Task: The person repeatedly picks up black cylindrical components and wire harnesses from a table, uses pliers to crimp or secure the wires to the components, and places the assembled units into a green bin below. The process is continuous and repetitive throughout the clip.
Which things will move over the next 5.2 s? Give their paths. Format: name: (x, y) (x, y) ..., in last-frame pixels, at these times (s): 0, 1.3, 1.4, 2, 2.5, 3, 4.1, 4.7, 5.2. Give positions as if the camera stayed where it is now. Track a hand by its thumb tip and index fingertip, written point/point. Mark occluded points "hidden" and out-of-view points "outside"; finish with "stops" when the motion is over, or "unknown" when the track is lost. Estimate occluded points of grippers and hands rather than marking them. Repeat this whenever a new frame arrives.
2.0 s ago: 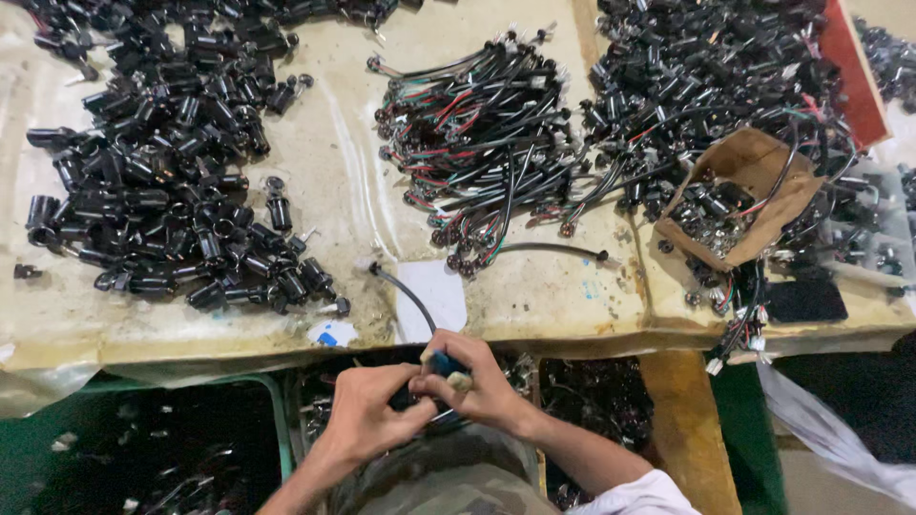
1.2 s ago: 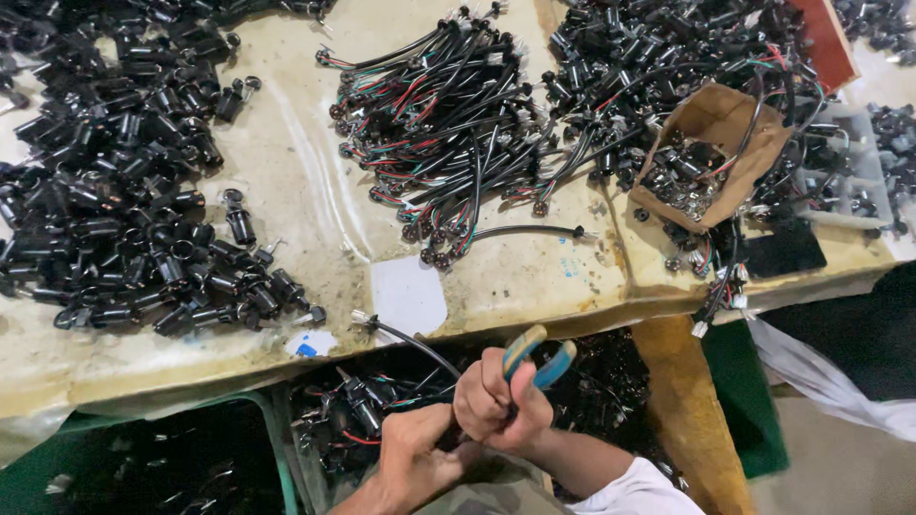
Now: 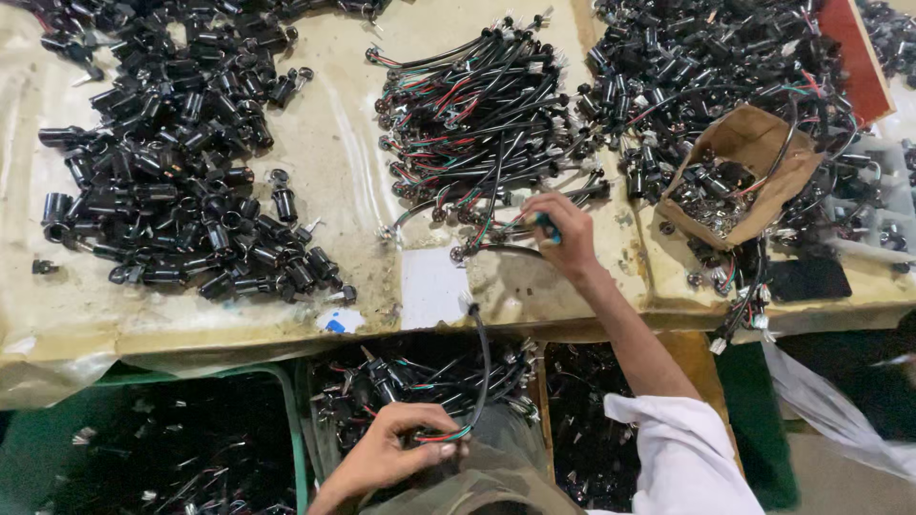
blue-handled pliers: (545, 227) (531, 149) (517, 184) (651, 297) (789, 414) (640, 369) (508, 383) (655, 368) (605, 303)
bundle of assembled wired switches: (422, 381) (422, 381) (422, 381) (422, 381) (427, 392) (434, 391) (434, 371) (430, 395) outside
black wire harness: (484, 379) (472, 422) (473, 423) (474, 421) hidden hidden hidden hidden hidden
left hand: (446, 450)/(457, 443) (423, 445)/(432, 398) (422, 442)/(431, 397) (438, 455)/(440, 392) (480, 438)/(466, 367) (463, 411)/(461, 369) (473, 375)/(475, 357) (415, 425)/(403, 365) outside
right hand: (535, 214)/(526, 209) (539, 166)/(539, 145) (538, 178)/(530, 162) (798, 176)/(800, 178) (775, 416)/(785, 420) (618, 363)/(626, 352) (493, 393)/(503, 384) (610, 362)/(625, 362) (571, 294)/(583, 293)

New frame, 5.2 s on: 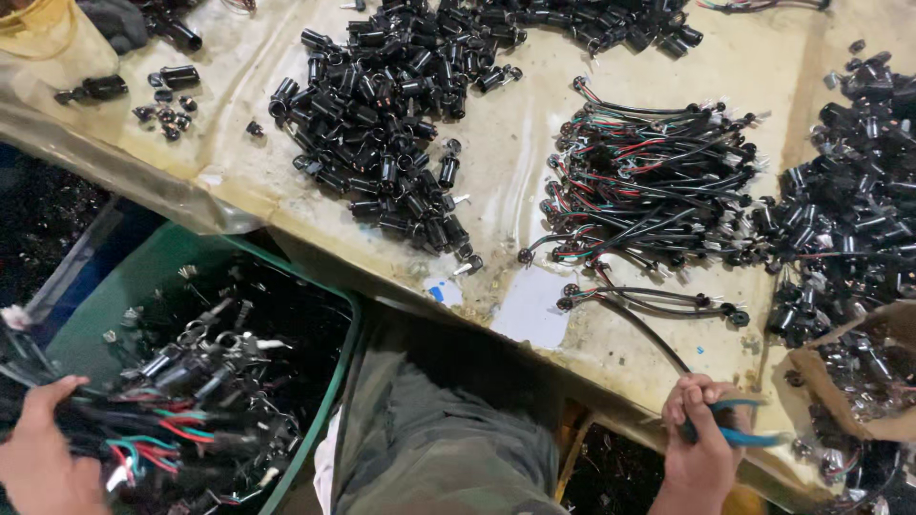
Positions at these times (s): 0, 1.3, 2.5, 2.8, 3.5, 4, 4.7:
blue-handled pliers: (727, 423) (599, 307) (621, 308) (622, 310) (625, 299) (623, 299) (612, 295)
pile of black cylinders: (372, 143) (383, 117) (401, 122) (404, 131) (409, 148) (391, 131) (386, 129)
black wire harness: (640, 328) (683, 349) (676, 351) (673, 349) (678, 345) (683, 342) (690, 332)
left hand: (77, 438)/(26, 442) (486, 115)/(463, 77) (540, 65)/(520, 40) (514, 79)/(491, 76) (463, 51)/(462, 34) (515, 60)/(489, 32) (678, 148)/(675, 101)
right hand: (692, 394)/(705, 400) (591, 296)/(610, 293) (611, 299)/(626, 297) (612, 299)/(627, 298) (614, 289)/(629, 290) (613, 285)/(628, 288) (604, 293)/(617, 282)

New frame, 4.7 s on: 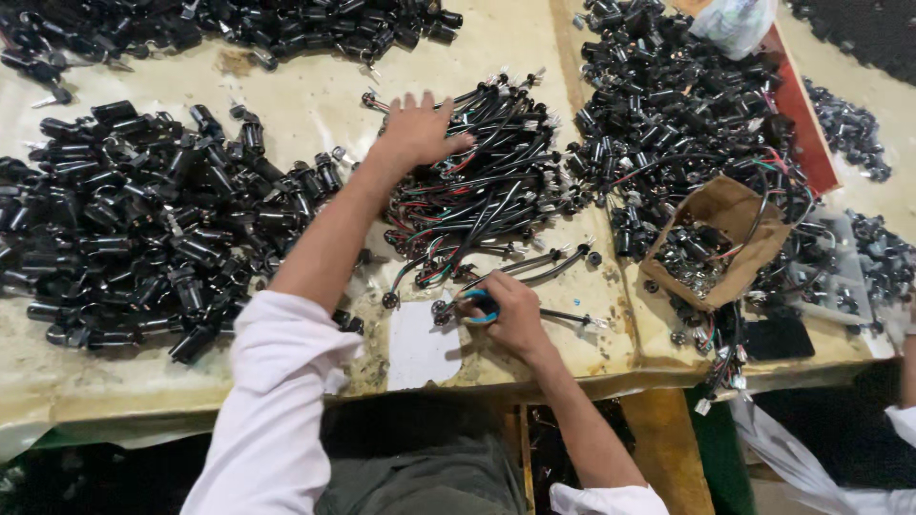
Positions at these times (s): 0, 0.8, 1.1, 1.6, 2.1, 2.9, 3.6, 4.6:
blue-handled pliers: (478, 306) (467, 302) (461, 301) (454, 296) (459, 319) (393, 340) (449, 352) (432, 385)
pile of black cylinders: (157, 229) (157, 229) (157, 229) (157, 229) (157, 229) (147, 252) (121, 289) (121, 289)
pile of wire harnesses: (472, 179) (475, 222) (470, 209) (474, 223) (468, 230) stops
left hand: (470, 143)/(448, 100) (504, 162)/(493, 118) (478, 129)/(437, 109) (534, 212)/(508, 169) (410, 466)/(408, 454) (334, 324)/(325, 295) (363, 133)/(346, 128) (319, 208)/(298, 186)
right hand: (471, 308)/(476, 293) (453, 313)/(473, 288) (450, 310)/(470, 287) (451, 313)/(459, 284) (441, 328)/(456, 304) (410, 348)/(401, 322) (440, 363)/(445, 341) (429, 401)/(425, 381)

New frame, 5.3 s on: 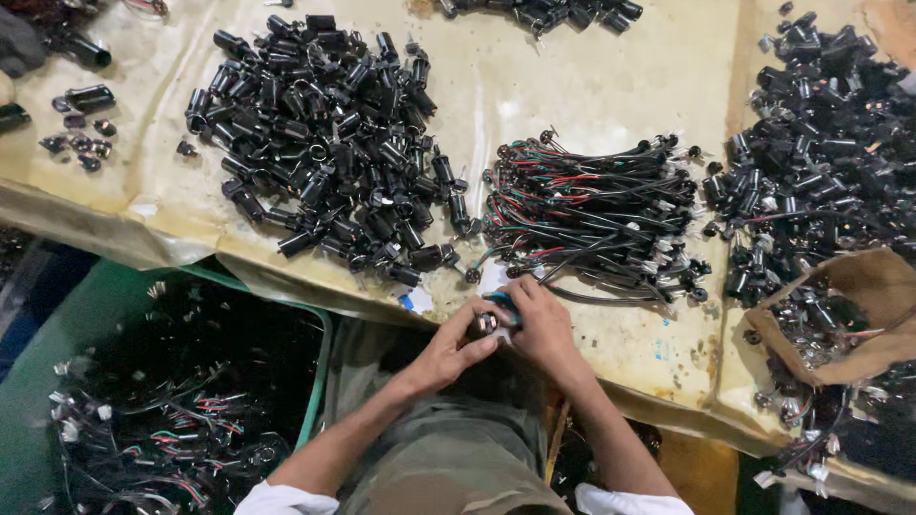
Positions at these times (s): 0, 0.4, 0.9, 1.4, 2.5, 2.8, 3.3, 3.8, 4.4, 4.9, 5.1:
blue-handled pliers: (502, 308) (507, 313) (537, 387) (620, 405) (534, 290) (547, 278) (547, 283) (552, 276) (533, 333) (504, 309) (514, 312)
black wire harness: hidden (546, 279) (515, 309) (533, 340) (472, 421) (484, 411) stops
black cylindrical component: (485, 323) (468, 328) (490, 403) (511, 442) (393, 387) (405, 388) stops
black cylindrical component: hidden hidden hidden hidden hidden hidden hidden (353, 132) (476, 226) (476, 338) (473, 343)
left hand: (490, 348)/(497, 331) (479, 340)/(485, 332) (497, 421)/(496, 400) (524, 467)/(512, 437) (409, 428)/(430, 386) (393, 194)/(393, 190) (378, 134)/(387, 123) (348, 146)/(354, 131) (484, 240)/(476, 211) (505, 356)/(498, 333) (488, 361)/(494, 345)
right hand: (515, 326)/(505, 294) (501, 323)/(510, 303) (511, 407)/(503, 397) (652, 439)/(592, 426) (528, 282)/(539, 269) (550, 289)/(555, 266) (547, 286)/(556, 269) (551, 281)/(559, 263) (524, 336)/(531, 321) (506, 326)/(514, 296) (504, 310)/(524, 300)

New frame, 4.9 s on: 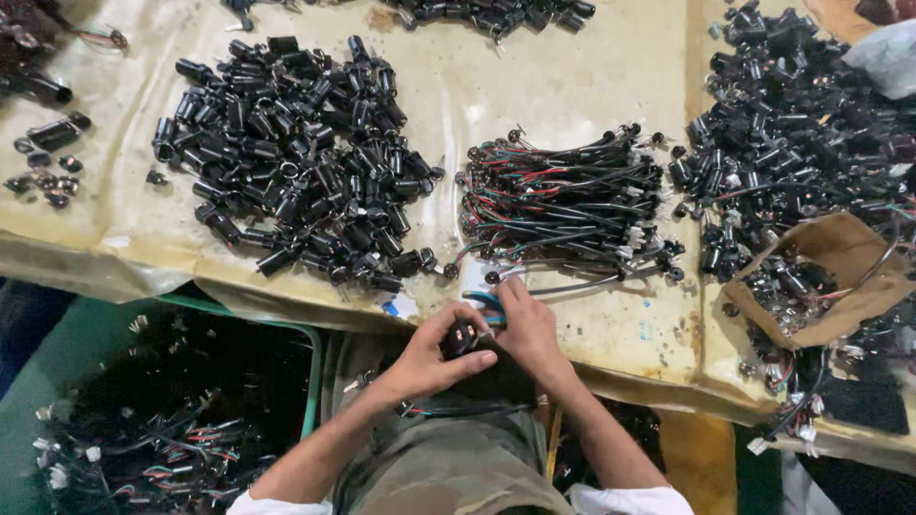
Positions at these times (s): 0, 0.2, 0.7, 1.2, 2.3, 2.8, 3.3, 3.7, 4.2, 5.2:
blue-handled pliers: (487, 308) (495, 310) (535, 383) (593, 393) (530, 271) (491, 311) (496, 303) (482, 308) (599, 360) (577, 438)
black cylindrical component: (459, 339) (457, 344) (484, 404) (499, 437) (398, 384) hidden hidden hidden hidden hidden
black wire harness: (570, 289) (578, 279) (494, 303) (511, 343) (468, 391) (463, 398) (463, 398) (463, 398) (463, 398) hidden
black cylindrical component: hidden hidden hidden hidden hidden hidden (451, 315) (440, 316) (456, 340) (483, 428)
black wire harness: hidden hidden hidden hidden (508, 296) (577, 269) (575, 277) (563, 266) (566, 277) (521, 337)
left hand: (489, 353)/(481, 331) (473, 360)/(477, 344) (492, 424)/(495, 401) (517, 463)/(496, 440) (393, 420)/(416, 389) (376, 300)/(389, 264) (474, 329)/(447, 298) (435, 313)/(452, 322) (472, 358)/(477, 333) (508, 445)/(487, 426)
right hand: (490, 324)/(495, 293) (486, 309)/(504, 297) (496, 398)/(500, 381) (613, 402)/(566, 422) (505, 286)/(516, 260) (488, 308)/(493, 299) (490, 316)/(498, 292) (492, 330)/(493, 299) (526, 342)/(538, 333) (560, 463)/(539, 444)

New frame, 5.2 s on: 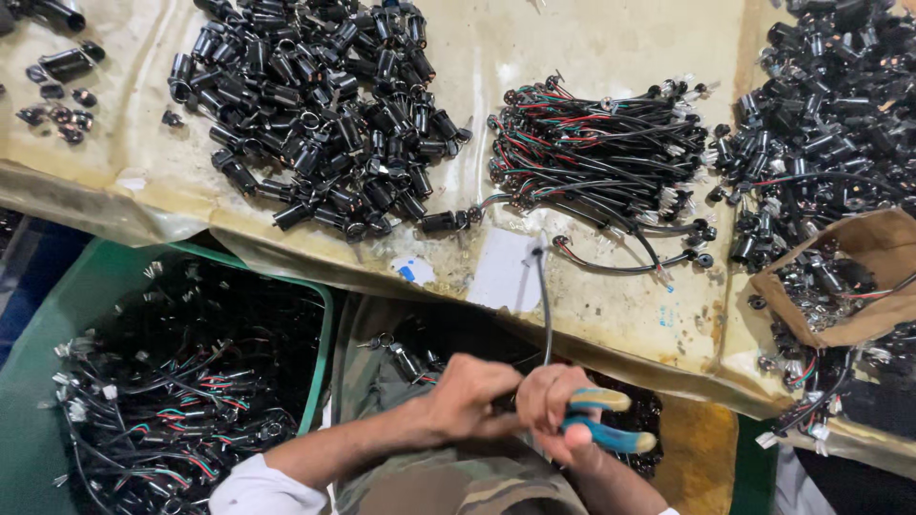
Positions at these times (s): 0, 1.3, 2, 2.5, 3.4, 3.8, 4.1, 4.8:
blue-handled pliers: (603, 421) (517, 273) (528, 272) (532, 272) (568, 312) (665, 394) (545, 363) (632, 401)
black cylindrical component: (504, 402) (434, 363) stops
black wire harness: (547, 315) (495, 377) (495, 377) (495, 377) (495, 377) hidden hidden hidden
black cylindrical component: (439, 222) (466, 248) (479, 346) hidden hidden hidden hidden hidden
black cylindrical component: hidden hidden hidden (450, 122) (481, 273) (504, 343) (497, 383) (517, 391)
black wire harness: hidden (599, 265) (608, 259) (614, 261) (604, 259) (664, 293) (541, 282) (561, 307)
left hand: (527, 421)/(507, 401) (480, 260)/(464, 232) (479, 354)/(492, 335) (439, 130)/(459, 120) (484, 263)/(491, 271) (512, 365)/(520, 347) (508, 403)/(505, 381) (536, 408)/(540, 374)
right hand: (585, 444)/(560, 424) (529, 287)/(530, 259) (529, 283)/(532, 257) (526, 276)/(536, 260) (541, 320)/(555, 305) (594, 370)/(610, 349) (507, 384)/(512, 362) (620, 405)/(587, 403)

